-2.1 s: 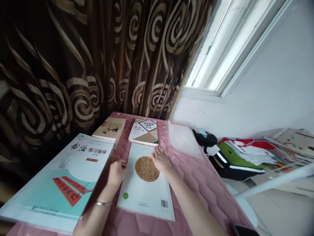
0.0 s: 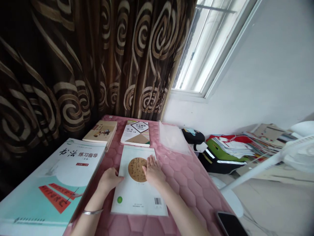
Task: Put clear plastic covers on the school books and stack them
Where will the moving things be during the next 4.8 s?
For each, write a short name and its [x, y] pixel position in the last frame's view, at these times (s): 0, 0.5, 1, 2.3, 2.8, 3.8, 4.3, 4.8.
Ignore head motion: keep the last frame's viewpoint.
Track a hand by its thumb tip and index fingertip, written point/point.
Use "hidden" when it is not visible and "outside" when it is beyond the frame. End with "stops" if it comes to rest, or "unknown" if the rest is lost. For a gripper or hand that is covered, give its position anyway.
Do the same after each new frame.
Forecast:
white and teal calligraphy workbook in a clear plastic cover: [139, 175] [129, 174] [135, 183] [145, 180] stops
left hand: [121, 178]/[117, 178] [121, 157]/[120, 162] [160, 189]/[160, 176] [152, 164]/[148, 155] [137, 154]/[135, 147] [142, 179]/[140, 165] [139, 178]/[139, 166] [146, 185]/[142, 170]
right hand: [144, 166]/[148, 158] [136, 176]/[133, 165] [149, 169]/[146, 165] [161, 164]/[157, 160] [161, 164]/[158, 160] [143, 158]/[146, 151] [141, 180]/[144, 169] [152, 189]/[152, 176]

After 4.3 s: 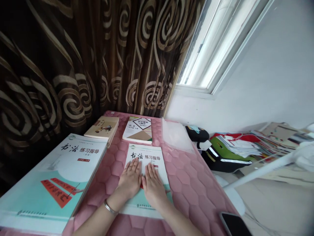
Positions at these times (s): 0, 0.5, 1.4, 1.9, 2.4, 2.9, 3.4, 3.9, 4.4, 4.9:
white and teal calligraphy workbook in a clear plastic cover: [145, 174] [145, 175] [147, 175] [147, 176] [146, 155] stops
left hand: [140, 175]/[141, 162] [147, 182]/[144, 167] [126, 172]/[128, 171] [124, 172]/[128, 172] [128, 151]/[131, 151] [128, 153]/[127, 151] [129, 161]/[134, 158] [131, 173]/[136, 170] [142, 186]/[145, 180] [133, 180]/[135, 176]
right hand: [143, 176]/[146, 165] [154, 186]/[153, 173] [164, 177]/[165, 169] [166, 171]/[163, 174] [161, 154]/[160, 154] [161, 154]/[160, 150] [162, 159]/[161, 152] [154, 174]/[151, 174] [146, 185]/[147, 180] [156, 184]/[154, 180]

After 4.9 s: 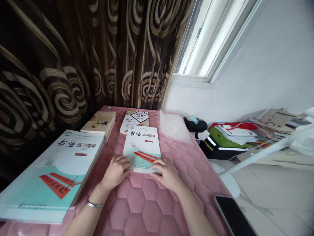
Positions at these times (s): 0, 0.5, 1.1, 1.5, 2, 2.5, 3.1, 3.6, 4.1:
white and teal calligraphy workbook in a clear plastic cover: [142, 147] [143, 147] [142, 147] [142, 147] [142, 148] [141, 148] [140, 182] [145, 162] [145, 154]
left hand: [130, 172]/[132, 168] [120, 168]/[126, 166] [138, 173]/[141, 171] [132, 170]/[134, 170] [121, 169]/[126, 167] [122, 160]/[126, 158] [108, 183]/[115, 183] [122, 144]/[125, 143] [126, 134]/[126, 132]
right hand: [152, 174]/[151, 170] [164, 175]/[158, 169] [144, 175]/[144, 169] [151, 173]/[148, 169] [164, 175]/[157, 167] [161, 170]/[156, 169] [166, 158]/[164, 153] [169, 160]/[167, 156] [168, 158]/[166, 153]

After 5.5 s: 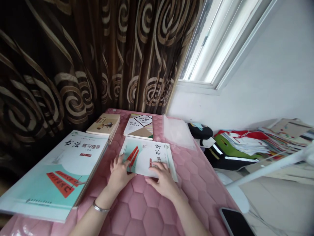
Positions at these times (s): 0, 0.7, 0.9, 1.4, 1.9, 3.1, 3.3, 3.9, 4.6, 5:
white and teal calligraphy workbook in a clear plastic cover: [147, 157] [146, 156] [146, 156] [146, 156] [146, 156] [146, 156] [146, 157] [147, 157] [148, 162] [145, 150]
left hand: [133, 173]/[131, 162] [128, 171]/[130, 165] [122, 170]/[126, 164] [115, 168]/[125, 164] [123, 170]/[129, 166] [113, 172]/[129, 167] [112, 172]/[128, 167] [122, 170]/[128, 168] [121, 170]/[125, 168] [121, 162]/[126, 159]
right hand: [150, 176]/[150, 170] [157, 177]/[153, 171] [165, 178]/[160, 171] [176, 177]/[165, 170] [173, 178]/[165, 170] [176, 179]/[166, 169] [178, 179]/[167, 170] [164, 157]/[157, 153] [159, 148]/[160, 148] [156, 151]/[159, 155]

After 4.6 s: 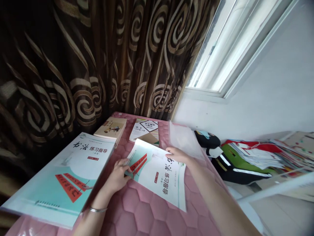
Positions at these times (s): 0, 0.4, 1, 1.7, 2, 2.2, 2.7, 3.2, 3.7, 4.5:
white and teal calligraphy workbook in a clear plastic cover: [155, 169] [151, 156] stops
left hand: [127, 176]/[131, 174] [128, 167]/[132, 164] [129, 167]/[132, 163] [144, 180]/[150, 177] [148, 181]/[152, 178] [144, 180]/[147, 177] [132, 177]/[136, 174] [138, 180]/[140, 172] [141, 180]/[144, 175] [131, 165]/[131, 161]
right hand: [166, 156]/[167, 155] [163, 158]/[165, 162] [168, 163]/[167, 157] [165, 180]/[162, 178] [150, 184]/[152, 179] [155, 182]/[155, 180] [171, 187]/[166, 181] [159, 187]/[160, 180] [157, 183]/[156, 180] [168, 173]/[165, 171]

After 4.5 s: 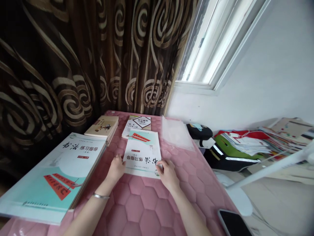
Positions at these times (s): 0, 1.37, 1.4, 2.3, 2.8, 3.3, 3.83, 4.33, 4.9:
left hand: [123, 161]/[123, 158] [128, 136]/[132, 133] [128, 136]/[132, 133] [132, 167]/[135, 167] [132, 167]/[134, 168] [118, 164]/[120, 168] [114, 164]/[121, 166] [135, 166]/[136, 168] [114, 163]/[122, 164]
right hand: [158, 166]/[156, 165] [167, 164]/[167, 159] [167, 164]/[167, 159] [159, 167]/[158, 165] [141, 168]/[141, 169] [166, 170]/[166, 172] [169, 170]/[166, 172] [141, 168]/[143, 166] [168, 169]/[162, 170]

